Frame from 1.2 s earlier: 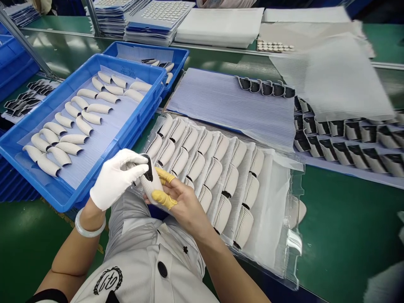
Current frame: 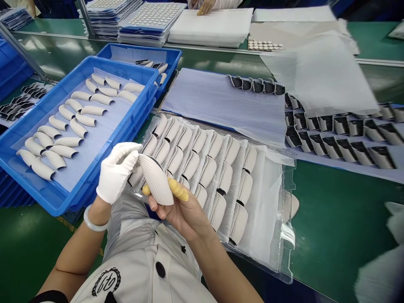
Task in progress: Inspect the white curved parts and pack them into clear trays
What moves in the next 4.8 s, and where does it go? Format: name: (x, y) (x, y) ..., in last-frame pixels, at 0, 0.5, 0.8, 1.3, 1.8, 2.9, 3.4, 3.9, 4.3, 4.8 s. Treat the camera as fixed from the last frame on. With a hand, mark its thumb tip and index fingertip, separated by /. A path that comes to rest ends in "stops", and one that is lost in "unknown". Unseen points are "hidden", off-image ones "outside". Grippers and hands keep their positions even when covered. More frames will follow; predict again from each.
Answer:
left hand: (136, 152)/(140, 146) (146, 151)/(150, 146) (140, 147)/(149, 150) (138, 146)/(146, 149) (141, 147)/(142, 147) (144, 150)/(148, 153) (143, 148)/(147, 152) (146, 152)/(144, 153) (137, 147)/(146, 150) (146, 156)/(146, 154)
right hand: (169, 176)/(151, 184) (168, 183)/(151, 185) (175, 183)/(154, 188) (174, 182)/(148, 183) (165, 188)/(148, 185) (145, 198)/(146, 175) (150, 189)/(146, 176) (156, 188)/(147, 172) (161, 184)/(145, 176) (160, 189)/(149, 172)

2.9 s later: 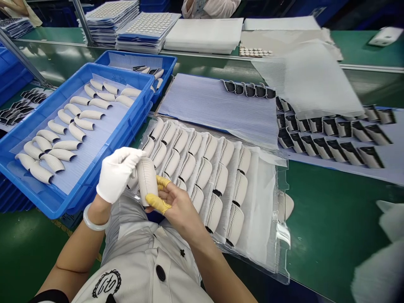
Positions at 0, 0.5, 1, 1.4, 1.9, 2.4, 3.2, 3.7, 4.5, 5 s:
white curved ribbed part: (148, 181) (147, 178) (146, 181) (146, 179) (147, 180) (150, 177) (151, 181) (154, 186) (151, 186) (150, 176)
left hand: (140, 152)/(144, 155) (138, 151)/(143, 154) (141, 154)/(140, 156) (132, 149)/(142, 152) (141, 157)/(142, 156) (161, 182)/(150, 152) (143, 152)/(145, 156) (148, 154)/(148, 155) (150, 155)/(144, 156) (157, 182)/(149, 148)
right hand: (141, 199)/(143, 177) (146, 191)/(142, 177) (152, 188)/(144, 174) (155, 184)/(141, 178) (155, 190)/(145, 173) (161, 186)/(150, 187) (161, 181)/(144, 187) (163, 183)/(144, 188) (153, 187)/(139, 186) (153, 180)/(143, 185)

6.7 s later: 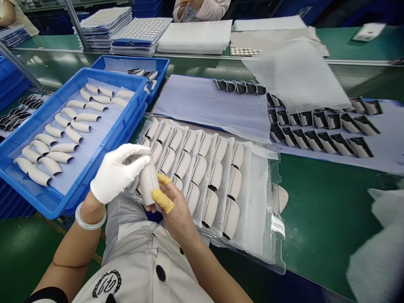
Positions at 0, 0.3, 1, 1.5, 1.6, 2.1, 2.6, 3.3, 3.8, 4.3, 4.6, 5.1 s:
white curved ribbed part: (149, 179) (163, 183) (188, 179) (214, 186) (226, 187) (256, 162) (256, 162) (259, 158) stops
white curved shell, black inside: (39, 177) (39, 177) (39, 177) (39, 177) (39, 177) (39, 177) (39, 177) (39, 177) (39, 177) (39, 177) (39, 177) (20, 171)
left hand: (148, 158)/(148, 151) (161, 153)/(155, 159) (189, 157)/(179, 164) (214, 166)/(208, 166) (227, 166)/(221, 169) (270, 145)/(261, 147) (269, 146)/(259, 143) (235, 122)/(233, 123) (77, 123)/(74, 125) (53, 169)/(43, 169) (59, 172)/(43, 169) (28, 154)/(32, 151)
right hand: (152, 188)/(148, 175) (184, 184)/(172, 176) (216, 183)/(210, 192) (222, 200)/(227, 199) (235, 201)/(241, 201) (287, 191)/(282, 184) (269, 178)/(257, 171) (262, 175)/(256, 166) unknown

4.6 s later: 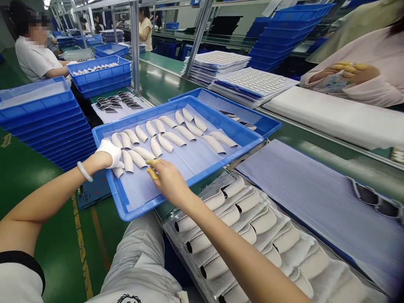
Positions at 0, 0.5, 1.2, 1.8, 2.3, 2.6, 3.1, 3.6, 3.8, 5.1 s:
white curved shell, black inside: (128, 161) (115, 156) (177, 214) outside outside outside outside outside outside outside
white curved shell, black inside: (138, 158) (128, 156) (184, 204) (260, 283) outside outside outside outside outside (293, 296)
left hand: (126, 167)/(114, 155) (122, 143)/(121, 139) (171, 181)/(168, 180) (249, 246)/(229, 231) (288, 258)/(280, 254) (323, 275)/(311, 271) (340, 292)/(317, 271) (292, 248)/(284, 241) (294, 249)/(278, 238) (284, 269)/(274, 238)
right hand: (151, 170)/(146, 164) (120, 166)/(124, 161) (181, 223)/(171, 212) outside/(231, 277) outside/(248, 292) outside outside outside/(261, 290) outside/(259, 290) outside/(260, 275)

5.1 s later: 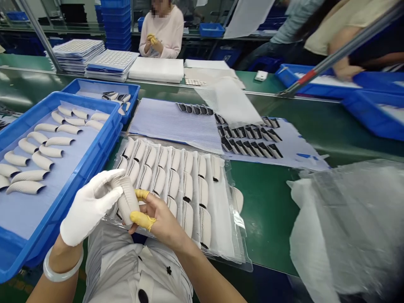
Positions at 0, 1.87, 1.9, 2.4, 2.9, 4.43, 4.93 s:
white curved shell, black inside: (125, 200) hidden hidden (202, 127) stops
white curved shell, black inside: (131, 195) hidden hidden (158, 160) (141, 184) (86, 226) (93, 218)
white curved shell, black inside: (27, 187) (36, 190) (37, 189) (31, 194) stops
white curved shell, black inside: (42, 161) (42, 161) (42, 161) (34, 163) (17, 167) (90, 223) (97, 214)
left hand: (121, 186)/(121, 171) (39, 190)/(33, 195) (39, 190)/(32, 195) unknown

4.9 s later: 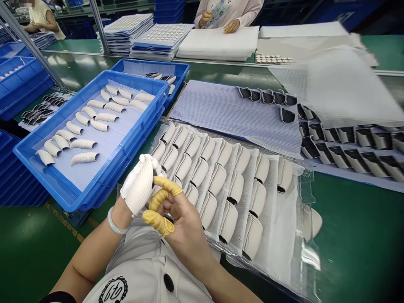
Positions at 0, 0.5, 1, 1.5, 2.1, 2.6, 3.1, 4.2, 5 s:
white curved shell, black inside: (137, 189) (147, 193) (149, 205) (149, 208) (163, 190) (167, 188) (175, 187) (177, 192) (174, 191)
white curved shell, black inside: (141, 187) (151, 193) (159, 204) (161, 207) (156, 191) (160, 191) (167, 194) (172, 194) (168, 193)
left hand: (141, 162)/(155, 169) (150, 155)/(150, 163) (158, 168)/(156, 168) (160, 162)/(158, 164) (163, 162)/(164, 164) (170, 170)/(162, 164) (153, 150)/(160, 165) (177, 181)/(166, 155) (168, 161)/(164, 157)
right hand: (141, 209)/(151, 180) (163, 192)/(155, 201) (169, 180)/(171, 216) (176, 189)/(168, 212) (154, 205)/(153, 181) (168, 203)/(156, 182) (185, 197)/(159, 204) (175, 189)/(160, 200) (177, 193)/(157, 191)

